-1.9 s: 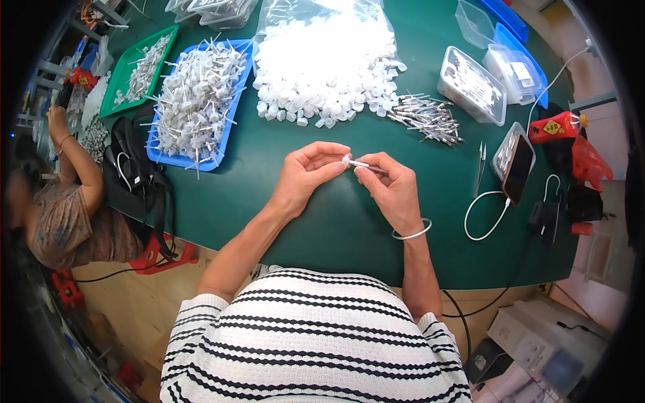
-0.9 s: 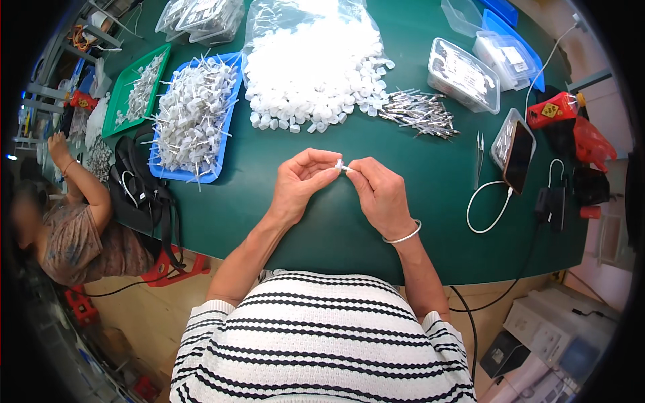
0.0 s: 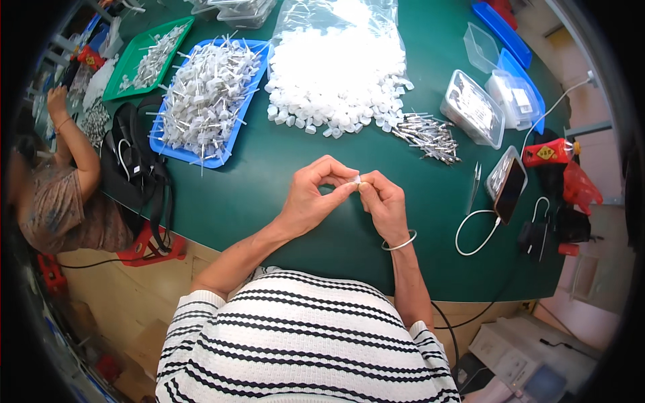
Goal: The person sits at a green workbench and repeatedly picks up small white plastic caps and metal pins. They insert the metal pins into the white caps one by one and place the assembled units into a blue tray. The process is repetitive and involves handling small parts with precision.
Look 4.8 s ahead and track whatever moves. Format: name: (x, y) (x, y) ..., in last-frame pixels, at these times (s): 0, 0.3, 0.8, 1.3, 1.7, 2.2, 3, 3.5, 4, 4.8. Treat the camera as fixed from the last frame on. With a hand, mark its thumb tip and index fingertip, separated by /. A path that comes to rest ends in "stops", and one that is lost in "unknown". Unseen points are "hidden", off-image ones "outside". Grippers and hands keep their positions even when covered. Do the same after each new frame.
white plastic cap: (357, 180) (363, 187) (356, 201) (351, 207) (331, 188) hidden hidden hidden hidden hidden
metal pin: (363, 183) hidden hidden hidden (339, 190) hidden hidden hidden hidden hidden
white plastic cap: hidden hidden hidden hidden hidden hidden (310, 129) (358, 171) (364, 173) (364, 184)
metal pin: hidden hidden hidden hidden hidden hidden (433, 167) (396, 167) (385, 170) (387, 182)
left hand: (350, 186)/(353, 176) (357, 197)/(360, 180) (357, 195)/(353, 189) (362, 201)/(358, 197) (327, 174)/(323, 179) (172, 96)/(168, 94) (301, 131)/(304, 123) (353, 168)/(355, 163) (360, 169)/(366, 167) (361, 170)/(365, 169)
right hand: (360, 184)/(355, 187) (365, 186)/(355, 191) (361, 197)/(350, 204) (356, 204)/(345, 210) (394, 179)/(391, 173) (441, 164)/(444, 158) (434, 174)/(433, 159) (401, 172)/(396, 164) (386, 176)/(385, 166) (375, 182)/(386, 174)

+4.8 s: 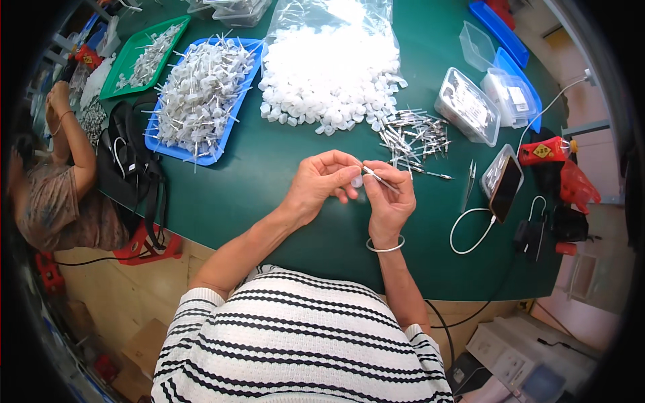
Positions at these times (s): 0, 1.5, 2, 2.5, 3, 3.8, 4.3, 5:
white plastic cap: (357, 181) (328, 181) (351, 166) (350, 166) stops
metal pin: (380, 179) (364, 188) (380, 177) (376, 174) (376, 177) stops
left hand: (354, 168)/(357, 167) (342, 164)/(337, 173) (344, 162)/(351, 160) (339, 160)/(347, 160) stops
right hand: (368, 179)/(378, 172) (353, 188)/(363, 184) (368, 178)/(377, 172) (368, 175)/(373, 167) (367, 177)/(372, 170) stops

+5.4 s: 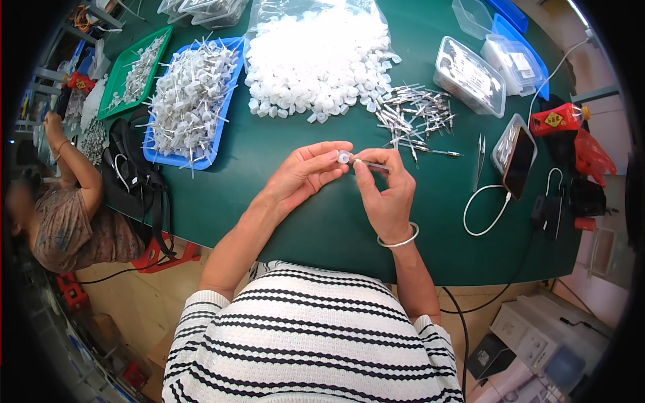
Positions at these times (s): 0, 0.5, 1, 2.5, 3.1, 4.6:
metal pin: (371, 164) (373, 165) (372, 165) (365, 168) (369, 165) (354, 164)

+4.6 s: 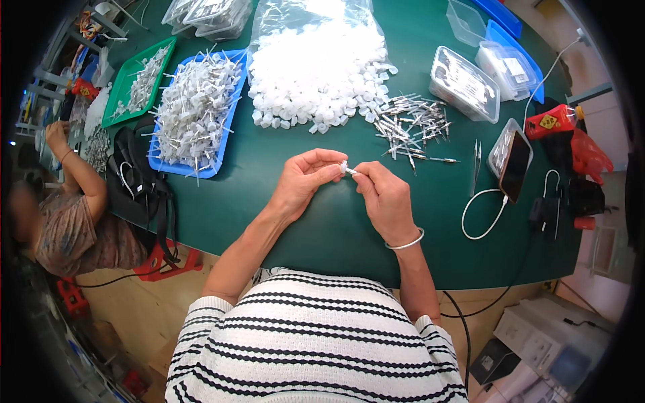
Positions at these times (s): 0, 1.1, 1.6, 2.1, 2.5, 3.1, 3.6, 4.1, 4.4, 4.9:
white plastic cap: (344, 167) (348, 173) (354, 177) (349, 186) (346, 192) (337, 200) (169, 133) hidden hidden hidden
metal pin: (354, 172) (354, 178) hidden hidden hidden hidden (165, 124) hidden hidden hidden
metal pin: (441, 159) (441, 159) (441, 159) (441, 159) (441, 159) (441, 159) (442, 158) (443, 157) (433, 143) (406, 154)
left hand: (337, 169)/(343, 158) (342, 179)/(344, 167) (344, 184)/(349, 168) (336, 185)/(340, 177) (343, 185)/(342, 177) (338, 190)/(336, 193) (164, 137)/(162, 136) (154, 130)/(151, 126) (234, 140)/(233, 133) (298, 129)/(292, 124)
right hand: (356, 176)/(359, 174) (354, 178)/(356, 180) (359, 176)/(351, 182) (354, 183)/(344, 190) (353, 188)/(346, 197) (344, 196)/(336, 206) (435, 159)/(436, 151) (456, 164)/(457, 161) (436, 155)/(434, 143) (409, 153)/(407, 146)

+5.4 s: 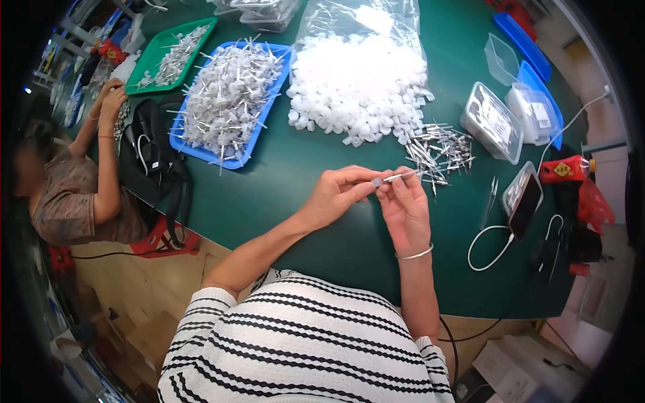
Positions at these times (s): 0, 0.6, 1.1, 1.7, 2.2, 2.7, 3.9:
white plastic cap: (377, 182) (370, 185) (371, 184) hidden hidden hidden (362, 178)
metal pin: (399, 176) (397, 179) (402, 181) (391, 189) (389, 189) (391, 188) (395, 190)
left hand: (371, 182)/(381, 177) (365, 184)/(375, 174) (365, 184)/(369, 177) (366, 182)/(368, 182) (364, 180)/(367, 182) (363, 180)/(367, 180) (356, 176)/(365, 167)
right hand: (397, 181)/(398, 173) (396, 182)/(394, 172) (399, 183)/(398, 176) (383, 190)/(387, 178) stops

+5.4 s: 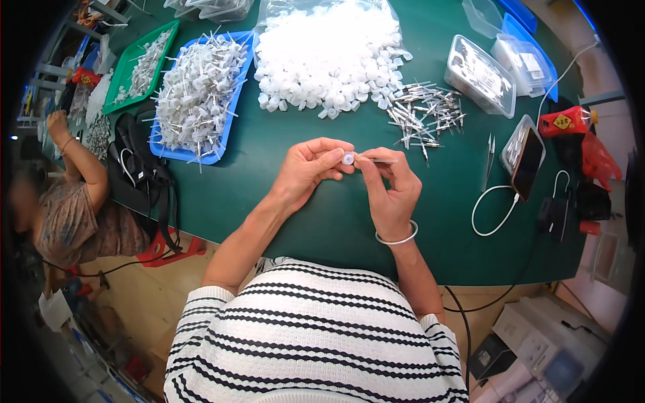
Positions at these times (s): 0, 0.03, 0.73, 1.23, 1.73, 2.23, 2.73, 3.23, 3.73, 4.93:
metal pin: (375, 160) (375, 160) (375, 161) (375, 161) (371, 159) (359, 161) (355, 161) (352, 163) (351, 163) hidden
right hand: (363, 160)/(369, 155) (363, 160)/(368, 155) (361, 161)/(367, 155) (361, 161)/(368, 156) (363, 161)/(368, 156) (361, 165)/(366, 158) (357, 167)/(363, 158) (354, 170)/(359, 162) (356, 171)/(359, 162) (360, 171)/(356, 162)

